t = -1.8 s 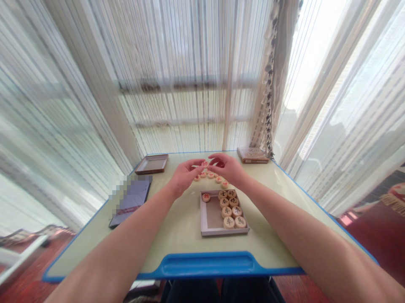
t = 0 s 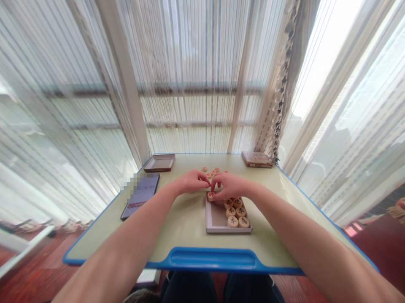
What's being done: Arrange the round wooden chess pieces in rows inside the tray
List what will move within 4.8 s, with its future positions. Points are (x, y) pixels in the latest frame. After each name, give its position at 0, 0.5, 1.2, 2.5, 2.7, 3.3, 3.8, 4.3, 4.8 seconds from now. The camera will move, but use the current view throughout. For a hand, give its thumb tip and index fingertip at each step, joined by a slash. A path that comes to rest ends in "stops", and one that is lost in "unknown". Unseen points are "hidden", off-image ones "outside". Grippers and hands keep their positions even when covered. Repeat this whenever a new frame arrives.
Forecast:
left hand: (208, 186)/(211, 187) (208, 185)/(210, 186) (210, 187)/(211, 189) (201, 163)/(207, 167) (202, 164)/(208, 169) (207, 179)/(208, 178) (206, 179)/(210, 177) (211, 182)/(211, 182) (197, 179)/(209, 173)
right hand: (213, 199)/(213, 192) (212, 198)/(214, 192) (212, 198)/(211, 192) (222, 175)/(223, 170) (228, 169)/(225, 169) (233, 173)/(230, 173) (229, 175)/(226, 173) (223, 178)/(220, 177) (230, 171)/(226, 168)

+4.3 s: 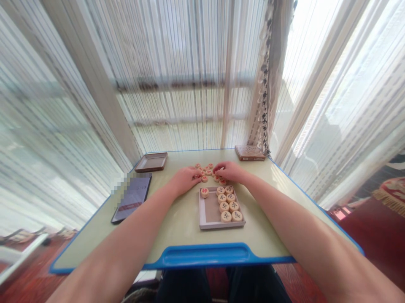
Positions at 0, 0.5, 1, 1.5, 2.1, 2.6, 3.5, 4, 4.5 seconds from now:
round wooden chess piece with red character: hidden hidden hidden hidden hidden (219, 167) (204, 164) (212, 169) (212, 171)
left hand: (204, 179)/(204, 179) (190, 177)/(202, 171) (187, 171)/(195, 168) (197, 174)/(192, 175) (190, 176)/(191, 171) (194, 174)/(194, 170) (203, 170)/(205, 162) (213, 172)/(213, 168) (213, 174)/(214, 169)
right hand: (216, 174)/(213, 174) (223, 167)/(219, 164) (218, 170)/(216, 171) (225, 168)/(222, 168) (223, 167)/(220, 165) (220, 169)/(216, 165) (206, 165)/(204, 160) (216, 173)/(213, 167) (214, 175)/(212, 169)

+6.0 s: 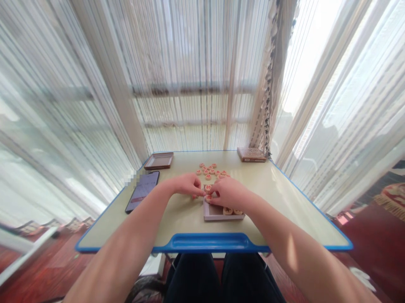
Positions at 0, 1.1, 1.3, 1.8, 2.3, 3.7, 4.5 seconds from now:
round wooden chess piece with red character: hidden hidden hidden hidden hidden (203, 169) (210, 173)
left hand: (205, 196)/(196, 198) (203, 188)/(201, 193) (197, 173)/(201, 171) (196, 176)/(206, 169) (198, 176)/(207, 175) (203, 174)/(205, 168) (211, 176)/(209, 169)
right hand: (208, 200)/(211, 198) (210, 186)/(211, 187) (220, 169)/(220, 170) (229, 175)/(225, 175) (228, 173)/(224, 173) (221, 174)/(220, 174) (215, 177)/(211, 172)

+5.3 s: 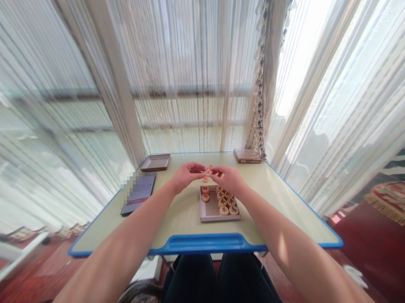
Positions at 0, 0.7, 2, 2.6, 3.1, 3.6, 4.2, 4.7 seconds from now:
round wooden chess piece with red character: (208, 173) (209, 175) (205, 194) stops
round wooden chess piece with red character: (205, 179) (205, 179) (205, 179) (204, 177) (202, 172) (208, 172) (204, 172) (201, 170)
left hand: (206, 176)/(205, 169) (207, 178)/(207, 170) (200, 180)/(198, 184) (201, 182)/(208, 181) (203, 176)/(203, 171) (209, 179)/(206, 161) (207, 174)/(206, 169) (197, 172)/(202, 169)
right hand: (209, 174)/(208, 172) (209, 177)/(209, 176) (206, 198)/(206, 196) (215, 180)/(213, 180) (214, 180)/(211, 175) (210, 178)/(209, 173) (214, 177)/(211, 174) (211, 180)/(209, 183)

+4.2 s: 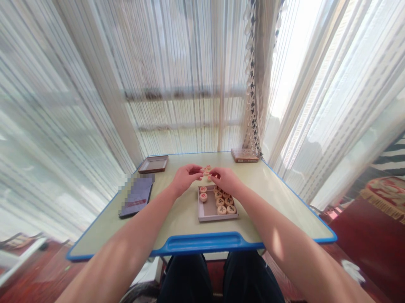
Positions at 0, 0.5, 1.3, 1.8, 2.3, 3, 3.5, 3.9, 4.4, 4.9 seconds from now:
round wooden chess piece with red character: (202, 172) (199, 170) (194, 169) (196, 171) (205, 173) (204, 201) (203, 202) stops
left hand: (205, 174)/(203, 169) (195, 172)/(199, 169) (191, 170)/(195, 169) (194, 173)/(198, 172) (205, 175)/(207, 172) (195, 192)/(196, 191) (197, 199)/(199, 199) (197, 202)/(200, 203) (194, 198)/(200, 190) (196, 159)/(199, 157)
right hand: (212, 177)/(208, 174) (209, 179)/(207, 183) (216, 178)/(211, 181) (212, 178)/(212, 177) (206, 176)/(206, 173) (205, 205)/(207, 202) (204, 207)/(206, 204) (203, 206)/(203, 205) (207, 188)/(206, 187) (227, 172)/(224, 171)

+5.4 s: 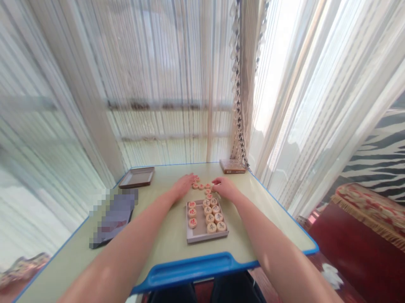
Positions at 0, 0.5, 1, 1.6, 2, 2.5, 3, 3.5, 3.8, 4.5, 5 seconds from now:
round wooden chess piece with red character: hidden hidden hidden hidden hidden (185, 193) (195, 197) (194, 194) (195, 194) (189, 207) (191, 221)
left hand: (194, 177)/(198, 176) (195, 181)/(200, 188) (191, 195)/(197, 190) (191, 192)/(195, 190) (178, 168)/(186, 168) (182, 194)/(185, 192) (195, 203)/(198, 193) (195, 201)/(192, 194) (193, 200)/(193, 193) (189, 213)/(189, 206) (188, 229)/(193, 222)
right hand: (214, 188)/(212, 183) (212, 187)/(207, 186) (202, 193)/(200, 191) (206, 190)/(202, 189) (205, 195)/(204, 192) (203, 188)/(205, 185) (196, 198)/(200, 195) (198, 196)/(198, 192) (199, 195)/(198, 190) (190, 212)/(186, 206) (195, 227)/(193, 221)

